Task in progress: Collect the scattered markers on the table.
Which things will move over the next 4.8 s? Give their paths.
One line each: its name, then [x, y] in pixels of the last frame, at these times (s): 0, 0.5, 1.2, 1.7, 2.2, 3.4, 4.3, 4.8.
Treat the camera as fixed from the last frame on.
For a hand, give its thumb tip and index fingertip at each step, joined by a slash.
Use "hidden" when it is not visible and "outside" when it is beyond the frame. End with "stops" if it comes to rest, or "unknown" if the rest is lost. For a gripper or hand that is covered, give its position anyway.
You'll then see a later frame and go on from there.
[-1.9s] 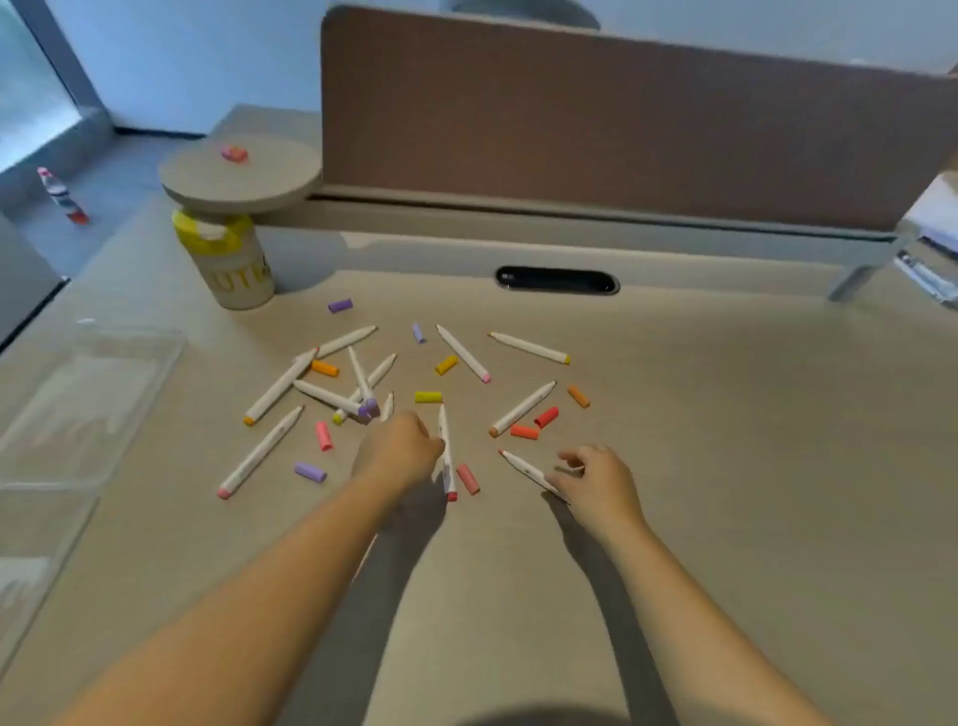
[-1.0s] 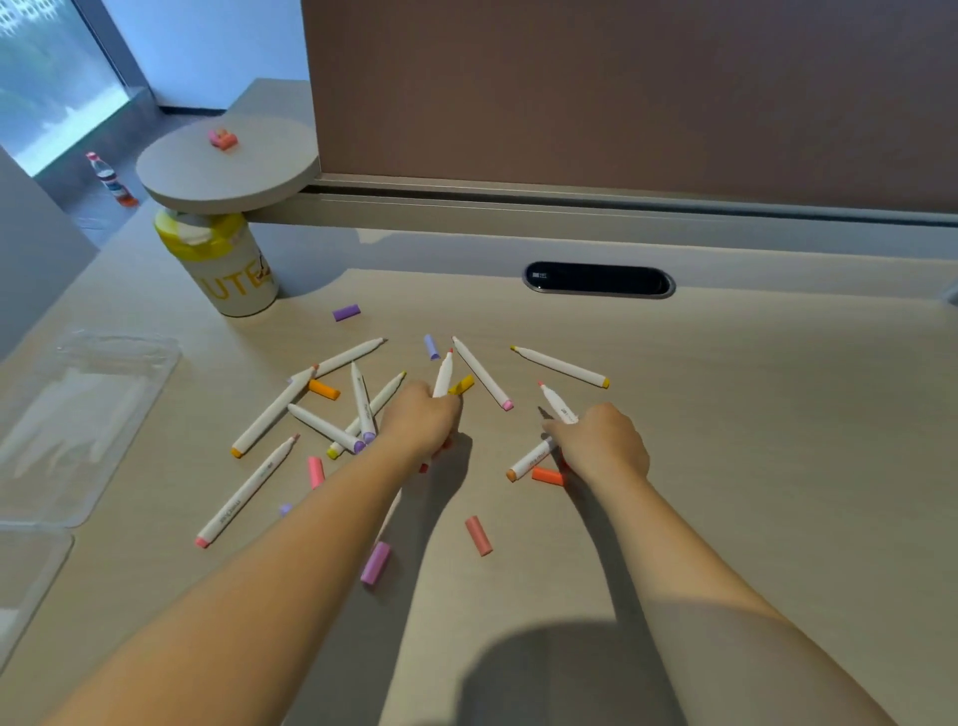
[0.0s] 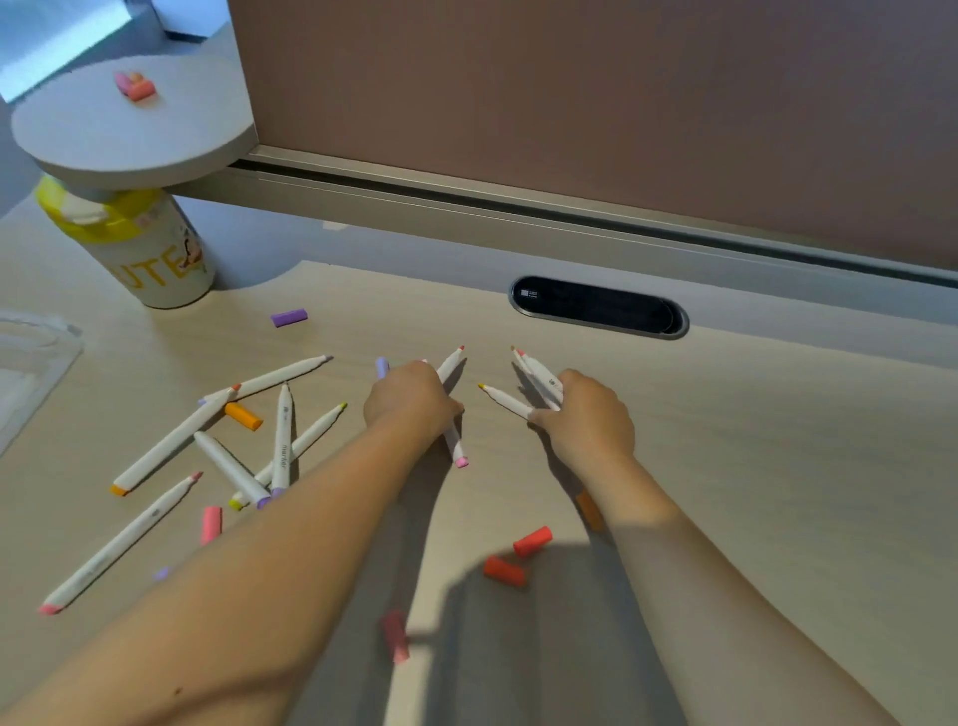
bunch of white markers: [540, 380] [504, 363] [270, 403] [357, 390] [308, 403] [312, 488] [393, 418] [517, 420]
bunch of white markers: [448, 368] [367, 362] [164, 435] [222, 426] [175, 385] [165, 502] [299, 362] [394, 362]
white marker with pink end: [454, 442] [374, 446] hidden hidden hidden hidden hidden hidden
white marker with coral end: [120, 545] [120, 545] [120, 545] [120, 545] [120, 545] [162, 520] hidden hidden
white marker with purple end: [283, 439] [283, 439] [283, 439] [264, 486] hidden hidden hidden hidden
white marker with lilac end: [232, 469] [232, 469] [287, 477] hidden hidden hidden hidden hidden
white marker with lime end: [296, 449] [296, 449] [296, 449] [296, 449] [274, 479] hidden hidden hidden
white marker with rose end: [262, 557] [262, 557] [262, 557] [262, 557] [262, 557] [275, 587] hidden hidden
left hand: [448, 396]/[423, 378] [384, 370]/[378, 396] [207, 452]/[169, 493] [235, 459]/[221, 472] [166, 417]/[158, 405] [162, 540]/[99, 546] [252, 380]/[258, 357] [404, 382]/[398, 376]
right hand: [532, 404]/[550, 395] [500, 401]/[512, 385] [270, 441]/[293, 434] [331, 422]/[366, 395] [296, 438]/[315, 445] [295, 539]/[330, 512] [372, 437]/[380, 419] [491, 432]/[500, 412]

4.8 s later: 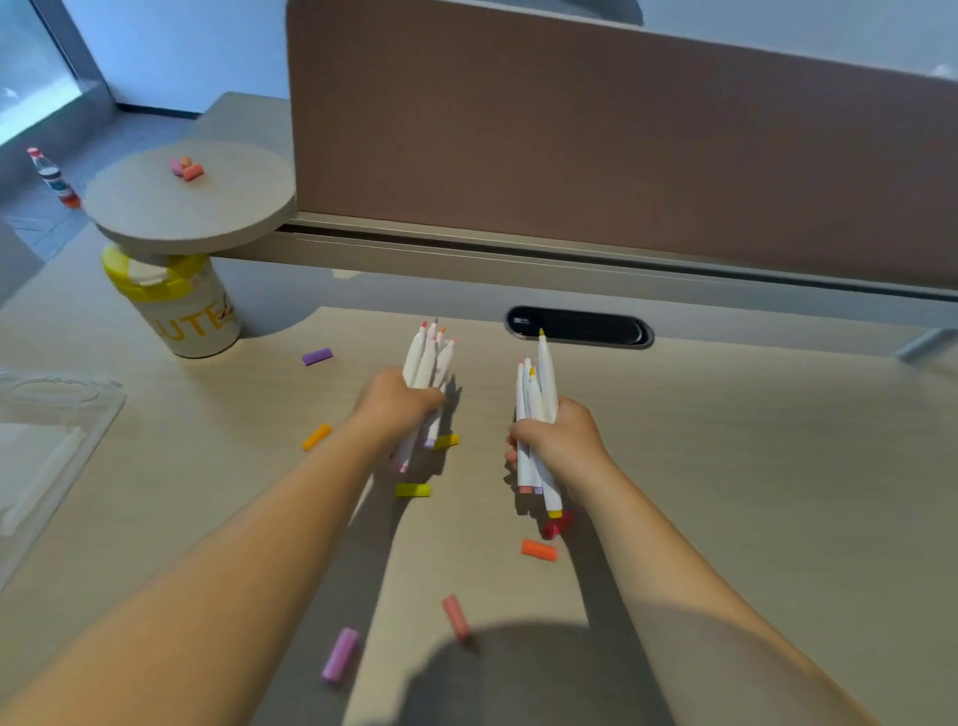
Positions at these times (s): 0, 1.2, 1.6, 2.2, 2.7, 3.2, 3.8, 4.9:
lime yellow cap: [413, 489] [413, 489] [413, 489] [413, 489] [413, 489] [413, 489] [413, 489] [353, 494]
bunch of white markers: [536, 419] [728, 429] [728, 435] stops
bunch of white markers: [424, 383] [660, 411] [648, 417] [653, 431] stops
left hand: [438, 398]/[431, 394] [680, 416]/[650, 412] [650, 421]/[617, 408] [559, 486]/[542, 461] [537, 539]/[528, 521] [449, 547]/[421, 559] [354, 599]/[349, 600] [248, 588]/[243, 631]
right hand: [516, 431]/[519, 415] [724, 420]/[734, 418] [743, 438]/[749, 425] [648, 486]/[624, 455] [629, 519]/[599, 505] [546, 532]/[544, 524] [484, 532]/[458, 519] [342, 499]/[346, 500]

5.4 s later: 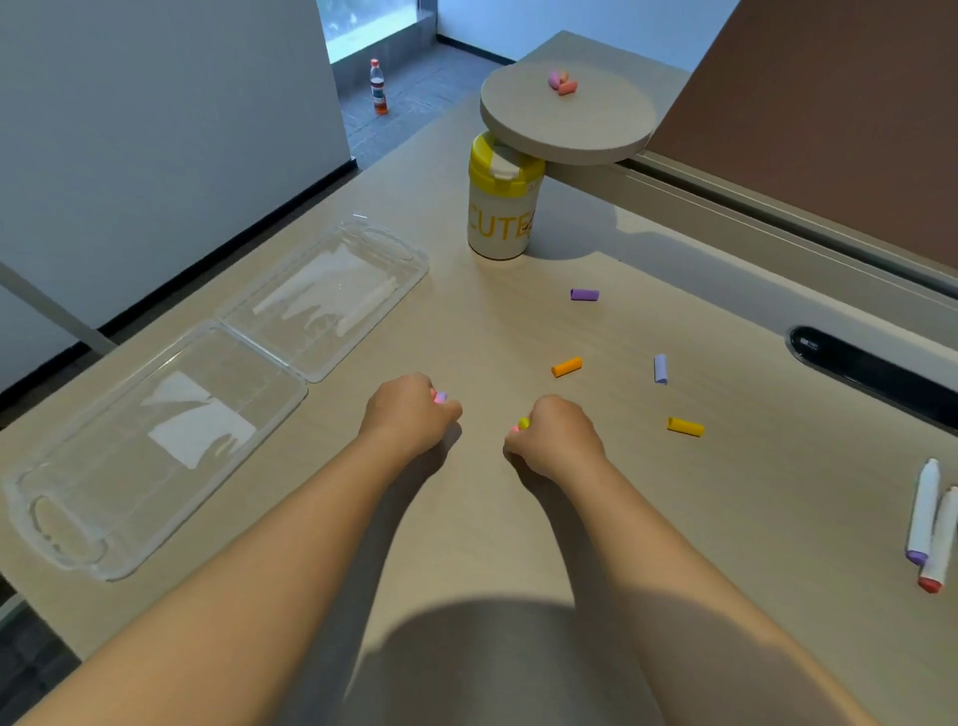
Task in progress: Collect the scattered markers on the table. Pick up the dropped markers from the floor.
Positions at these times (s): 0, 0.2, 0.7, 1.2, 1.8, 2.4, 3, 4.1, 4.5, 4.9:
dark purple cap: [584, 295] [584, 295] [584, 295] [584, 295] [592, 309] [738, 463] [885, 612] hidden hidden hidden
pale lavender cap: [660, 368] [660, 368] [660, 368] [660, 368] [726, 423] [809, 492] [929, 653] hidden hidden hidden
bright orange cap: [566, 367] [566, 367] [566, 367] [590, 342] [655, 394] [738, 459] [886, 622] hidden hidden hidden
lime yellow cap: [524, 424] [547, 423] [692, 417] [684, 379] [668, 357] [843, 508] outside outside hidden hidden
coral pink cap: [513, 430] hidden hidden hidden hidden hidden hidden outside hidden hidden
orchid pink cap: hidden [476, 378] hidden hidden hidden [720, 462] hidden hidden hidden hidden
left hand: [440, 397]/[429, 411] [476, 381]/[481, 389] [574, 364]/[555, 349] [587, 343]/[572, 333] [587, 298]/[579, 291] [734, 468]/[733, 460] [907, 659]/[881, 584] [771, 505]/[752, 486] [182, 483]/[207, 469] outside
right hand: [518, 437]/[537, 443] [540, 444]/[557, 450] [682, 411]/[680, 408] [677, 374]/[691, 386] [653, 370]/[678, 380] [806, 493]/[812, 494] [905, 662]/[922, 628] [845, 526]/[820, 504] [277, 463]/[279, 443] outside

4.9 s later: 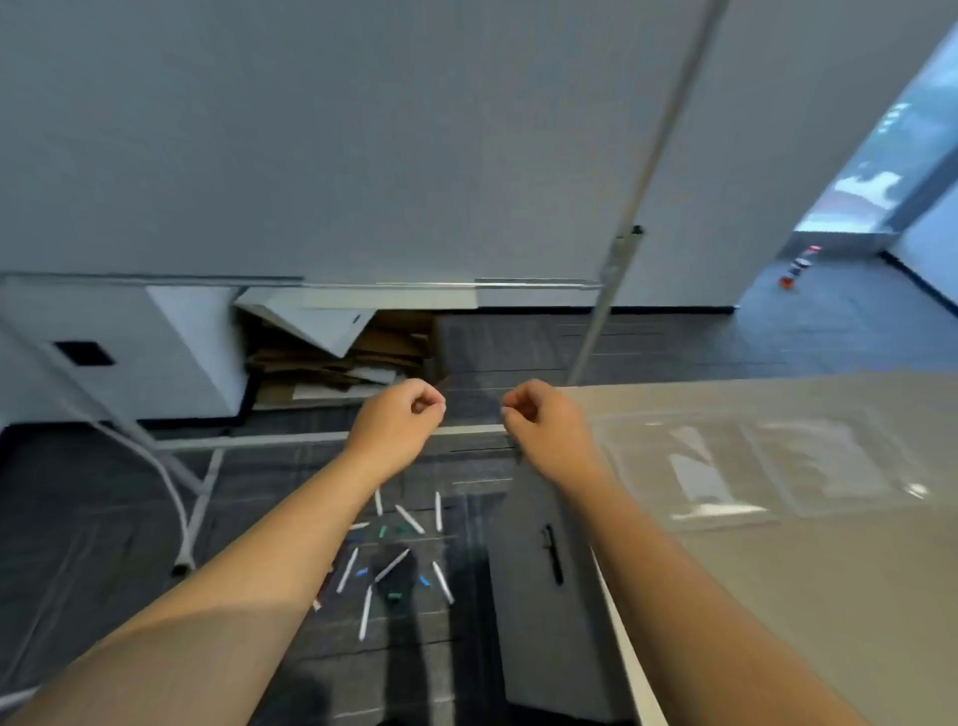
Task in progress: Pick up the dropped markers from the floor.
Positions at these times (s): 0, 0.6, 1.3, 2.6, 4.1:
bunch of white markers: hidden [286, 563] [286, 563] [301, 576] [362, 594]
bunch of white markers: hidden [313, 563] [313, 563] [324, 532] [398, 554]
left hand: [441, 397]/[448, 400] [237, 475]/[245, 478] [275, 567]/[274, 566] [314, 579]/[304, 589] [374, 602]/[357, 604]
right hand: [503, 403]/[501, 398] [302, 447]/[299, 449] [311, 553]/[312, 550] [321, 545]/[328, 545] [396, 566]/[404, 558]

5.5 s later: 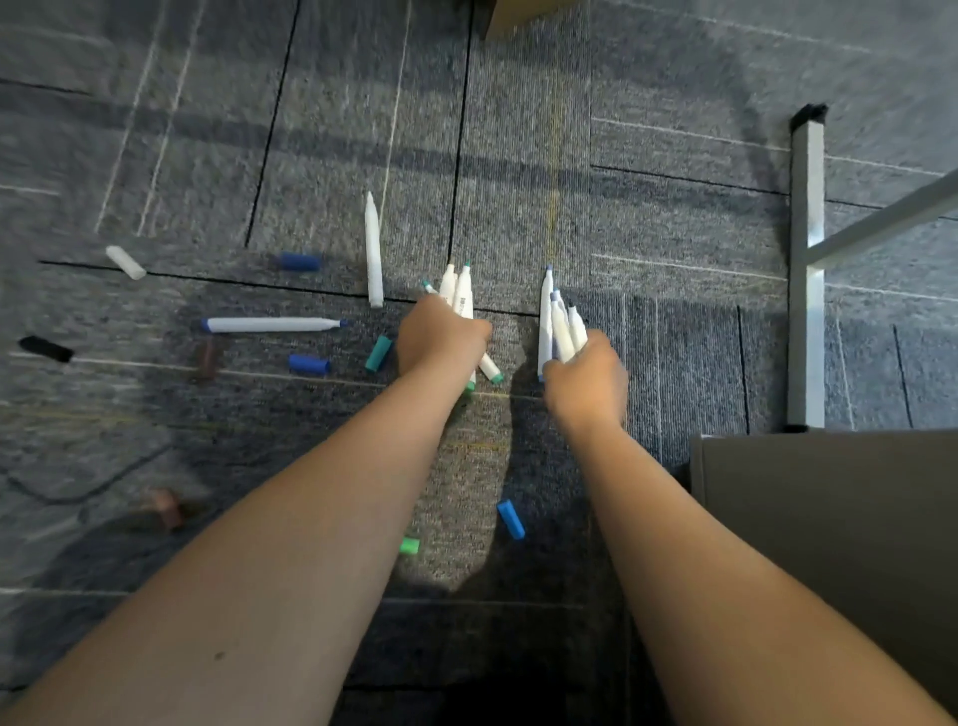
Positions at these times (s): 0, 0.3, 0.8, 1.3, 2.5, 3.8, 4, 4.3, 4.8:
bunch of white markers: [457, 296] [469, 290] [332, 268] [297, 302] hidden hidden hidden hidden hidden
bunch of white markers: [566, 329] [542, 297] [462, 271] [367, 236] hidden hidden hidden hidden hidden
white marker with dark blue end: [272, 325] [272, 325] [272, 325] [302, 323] hidden hidden hidden hidden hidden
left hand: [484, 318]/[459, 318] [480, 320]/[457, 313] [359, 289]/[347, 295] [272, 327]/[264, 303] unknown
right hand: [551, 357]/[564, 343] [529, 329]/[549, 316] [456, 304]/[476, 301] [379, 270]/[399, 252] unknown

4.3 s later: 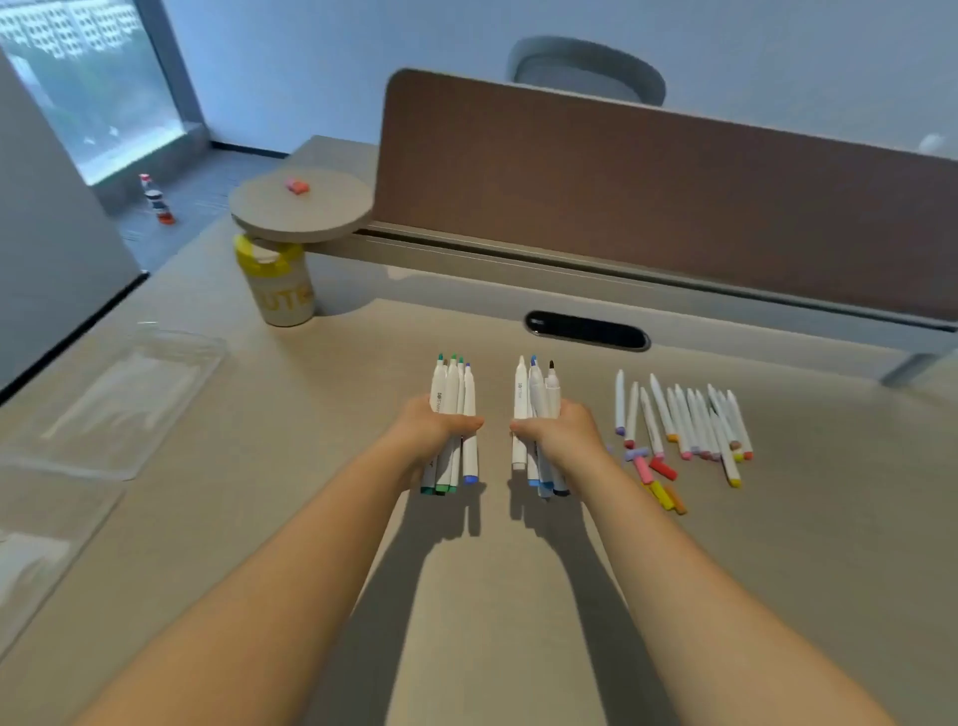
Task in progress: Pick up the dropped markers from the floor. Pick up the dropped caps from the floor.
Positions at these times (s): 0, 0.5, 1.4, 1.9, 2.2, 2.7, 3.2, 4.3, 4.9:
bunch of white markers: [451, 424] [526, 385] [517, 387] [507, 386] [507, 386] [507, 386] hidden hidden hidden
bunch of white markers: [536, 424] [574, 380] [572, 388] [568, 382] [568, 382] hidden hidden hidden hidden
left hand: [483, 419]/[470, 411] [548, 383]/[532, 382] [511, 374]/[489, 365] [496, 371]/[483, 357] [433, 367]/[437, 368] outside unknown
right hand: [511, 424]/[524, 413] [555, 392]/[568, 390] [572, 394]/[585, 390] [581, 375]/[585, 363] [492, 354]/[482, 356] outside outside outside outside

